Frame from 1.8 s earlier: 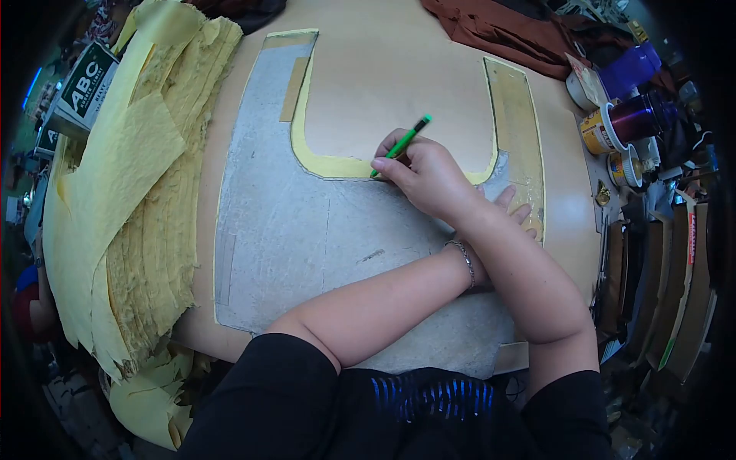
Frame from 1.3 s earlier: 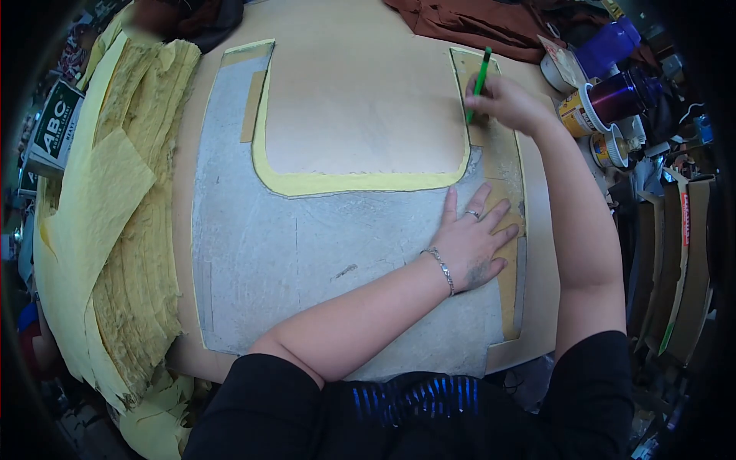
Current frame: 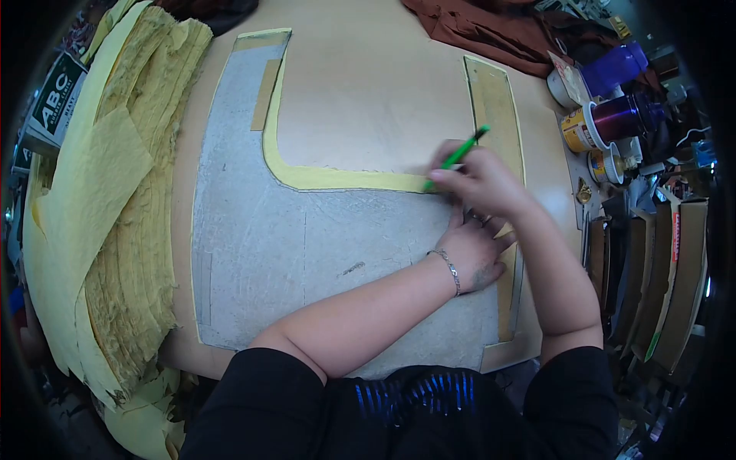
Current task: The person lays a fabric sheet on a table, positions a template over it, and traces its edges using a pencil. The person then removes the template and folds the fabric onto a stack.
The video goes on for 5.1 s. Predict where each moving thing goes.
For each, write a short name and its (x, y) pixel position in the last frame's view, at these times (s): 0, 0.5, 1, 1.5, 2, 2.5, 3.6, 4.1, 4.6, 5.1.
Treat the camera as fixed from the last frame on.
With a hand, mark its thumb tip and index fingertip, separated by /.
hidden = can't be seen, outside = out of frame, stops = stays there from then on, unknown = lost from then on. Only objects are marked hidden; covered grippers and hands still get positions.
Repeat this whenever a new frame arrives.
green pencil: (457, 158) (485, 42) (504, 50) (505, 66) (539, 80) (552, 183) (551, 253) (550, 280) (559, 226) (551, 326)
left hand: (501, 262)/(511, 232) (503, 265)/(514, 234) (499, 137)/(496, 112) (499, 130)/(493, 95) (503, 136)/(494, 97) unknown
right hand: (435, 174)/(439, 174) (470, 50)/(472, 51) (489, 42)/(490, 51) (501, 49)/(506, 53) (527, 70)/(525, 75) (539, 166)/(538, 169) (540, 244)/(542, 246) (538, 279)/(540, 281) (545, 231)/(546, 228) (539, 338)/(538, 331)

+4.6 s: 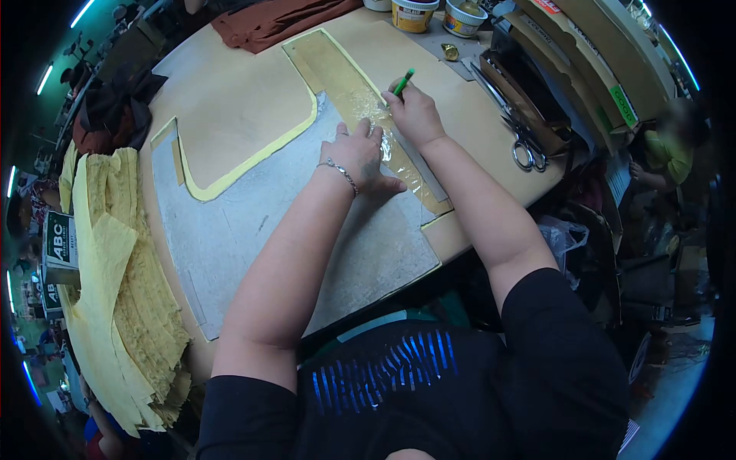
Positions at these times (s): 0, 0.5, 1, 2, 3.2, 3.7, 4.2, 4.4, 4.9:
green pencil: (401, 86) (467, 166) (444, 186) (380, 81) (443, 174) (470, 159) (364, 282) (338, 293) (376, 265)
grey U-shaped cardboard template: (276, 213) (276, 213) (272, 239) (280, 223) (282, 213) stops
yellow fabric sheet: (260, 155) (260, 155) (250, 161) (254, 146) (247, 145) stops
left hand: (399, 191)/(375, 131) (373, 179)/(348, 137) (188, 277)/(175, 281) (186, 256)/(175, 263) (401, 239)/(395, 203) (399, 239)/(395, 203) (290, 262)/(270, 221) (312, 281)/(282, 233) (316, 283)/(282, 233)
right hand: (389, 99)/(395, 97) (463, 185)/(461, 180) (436, 215)/(441, 188) (372, 107)/(387, 101) (421, 185)/(423, 182) (445, 174)/(447, 171) (343, 292)/(346, 284) (319, 303)/(323, 297) (357, 279)/(360, 275)

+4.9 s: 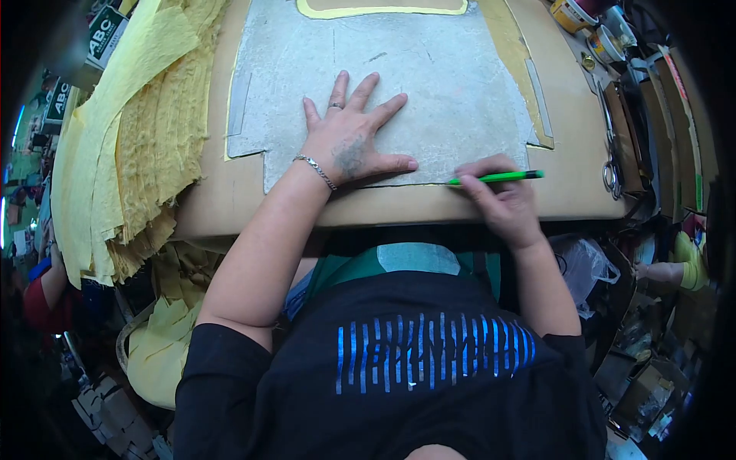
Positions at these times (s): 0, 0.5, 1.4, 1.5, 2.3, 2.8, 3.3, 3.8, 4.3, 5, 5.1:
green pencil: (496, 177) (484, 187) (632, 182) (598, 139) (594, 171) (589, 107) (568, 91) (570, 89) (572, 88) (567, 89) (556, 80)
grey U-shaped cardboard template: (385, 90) (385, 90) (385, 90) (385, 90) (410, 124) (449, 132) (447, 133) (444, 102) (457, 107) (452, 104) (447, 117)
yellow fabric sheet: (383, 10) (383, 10) (383, 10) (383, 10) (383, 10) (433, 32) (295, 69) (288, 57) (109, 238) (156, 362) (156, 362)
left hand: (409, 168)/(399, 99) (408, 169)/(399, 99) (384, 133)/(368, 86) (330, 101)/(312, 77) (229, 127)/(232, 128) (261, 111)/(225, 112) (260, 102)/(247, 112) (165, 14)/outside unknown
right hand: (468, 181)/(472, 179) (455, 189)/(460, 185) (608, 175)/(608, 168) (586, 147)/(585, 141) (570, 168)/(576, 163) (577, 117)/(590, 119) (561, 98)/(572, 103) (561, 95)/(571, 101) (562, 92)/(575, 99) (565, 90)/(574, 97) (557, 86)/(568, 92)

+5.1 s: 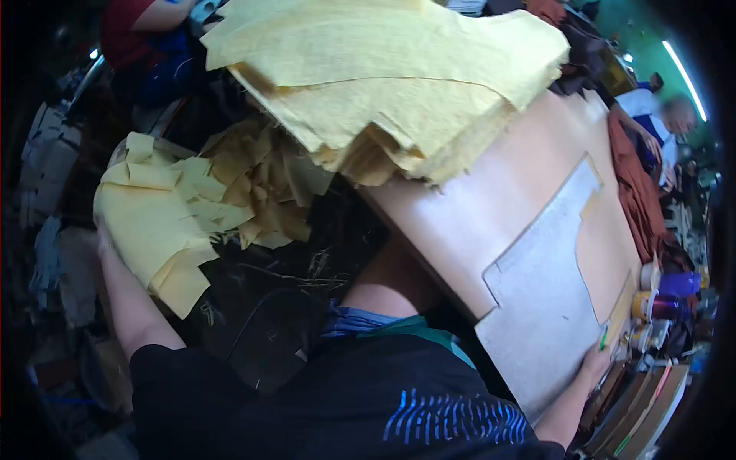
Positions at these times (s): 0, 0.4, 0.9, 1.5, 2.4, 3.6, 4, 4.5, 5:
green pencil: (604, 338) (604, 336) (600, 334) (598, 385) (585, 318) (610, 274) (617, 319) (618, 380) hidden
grey U-shaped cardboard template: (545, 308) (544, 304) (544, 312) (546, 322) (605, 229) (605, 229) (605, 229) (617, 387) (660, 406)
yellow fabric sheet: (385, 60) (386, 44) (441, 81) (608, 329) (486, 287) (494, 294) (501, 294) (508, 289) (515, 284)
left hand: (95, 209)/(83, 221) (361, 70)/(365, 51) (644, 199)/(628, 189) (682, 297)/(689, 288) (535, 220)/(542, 215) (568, 159)/(579, 139) (550, 243)/(556, 205) unknown
right hand: (602, 342)/(602, 349) (598, 339)/(600, 342) (597, 338)/(599, 341) (594, 381)/(589, 383) (584, 333)/(590, 324) (612, 287)/(613, 284) (615, 328)/(617, 323) (611, 372)/(611, 368) (633, 447)/(634, 448)

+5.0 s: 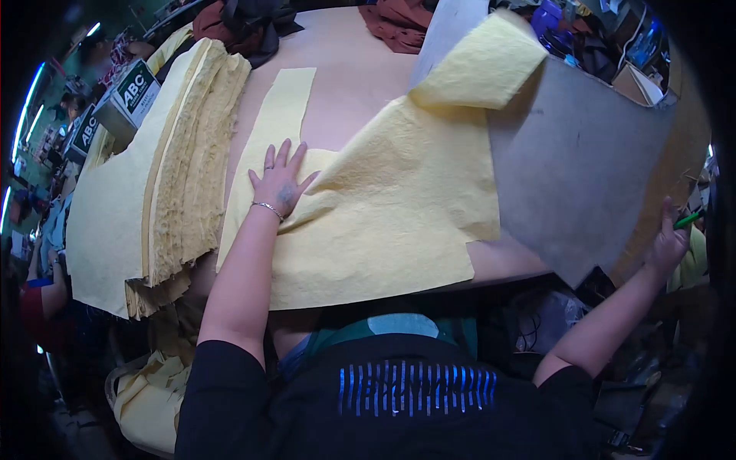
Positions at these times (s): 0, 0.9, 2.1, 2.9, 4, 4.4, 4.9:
green pencil: (688, 220) (658, 294) (663, 248) (495, 139) (491, 151) (494, 151) (496, 152)
grey U-shaped cardboard template: (581, 172) (618, 173) (485, 202) (370, 194) (366, 198) stops
yellow fabric sheet: (374, 219) (369, 215) (368, 120) stops
left hand: (321, 177)/(300, 145) (449, 218)/(441, 176) (289, 107)/(315, 100) (263, 168)/(252, 160) (270, 183)/(253, 160) stops
right hand: (667, 200)/(671, 196) (645, 263)/(649, 263) (652, 246)/(648, 232) (482, 149)/(496, 151) (483, 167)/(492, 147) (485, 166)/(495, 148) (488, 163)/(496, 151)

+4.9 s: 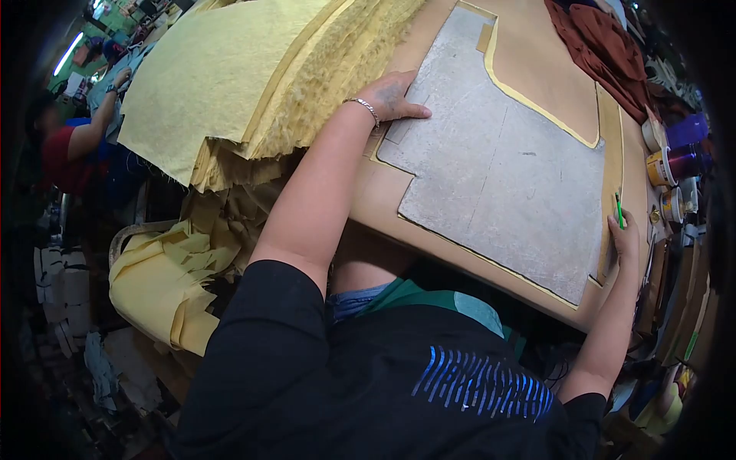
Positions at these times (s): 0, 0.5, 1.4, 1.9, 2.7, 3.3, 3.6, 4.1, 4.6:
green pencil: (620, 212) (618, 212) (617, 213) (625, 213) (515, 263) (591, 314) (523, 272) (517, 271) (611, 324)
grey U-shaped cardboard template: (512, 184) (512, 184) (493, 176) (497, 176) (517, 185) stops
left hand: (430, 115)/(419, 80) (426, 116)/(415, 81) (422, 115)/(417, 77) (444, 122)/(463, 84) unknown
right hand: (610, 217)/(619, 210) (610, 217)/(619, 209) (606, 218)/(617, 212) (615, 215)/(623, 215) (492, 259)/(496, 259) (578, 303)/(581, 303) (499, 266)/(502, 265) (493, 266)/(500, 265) (602, 310)/(601, 311)

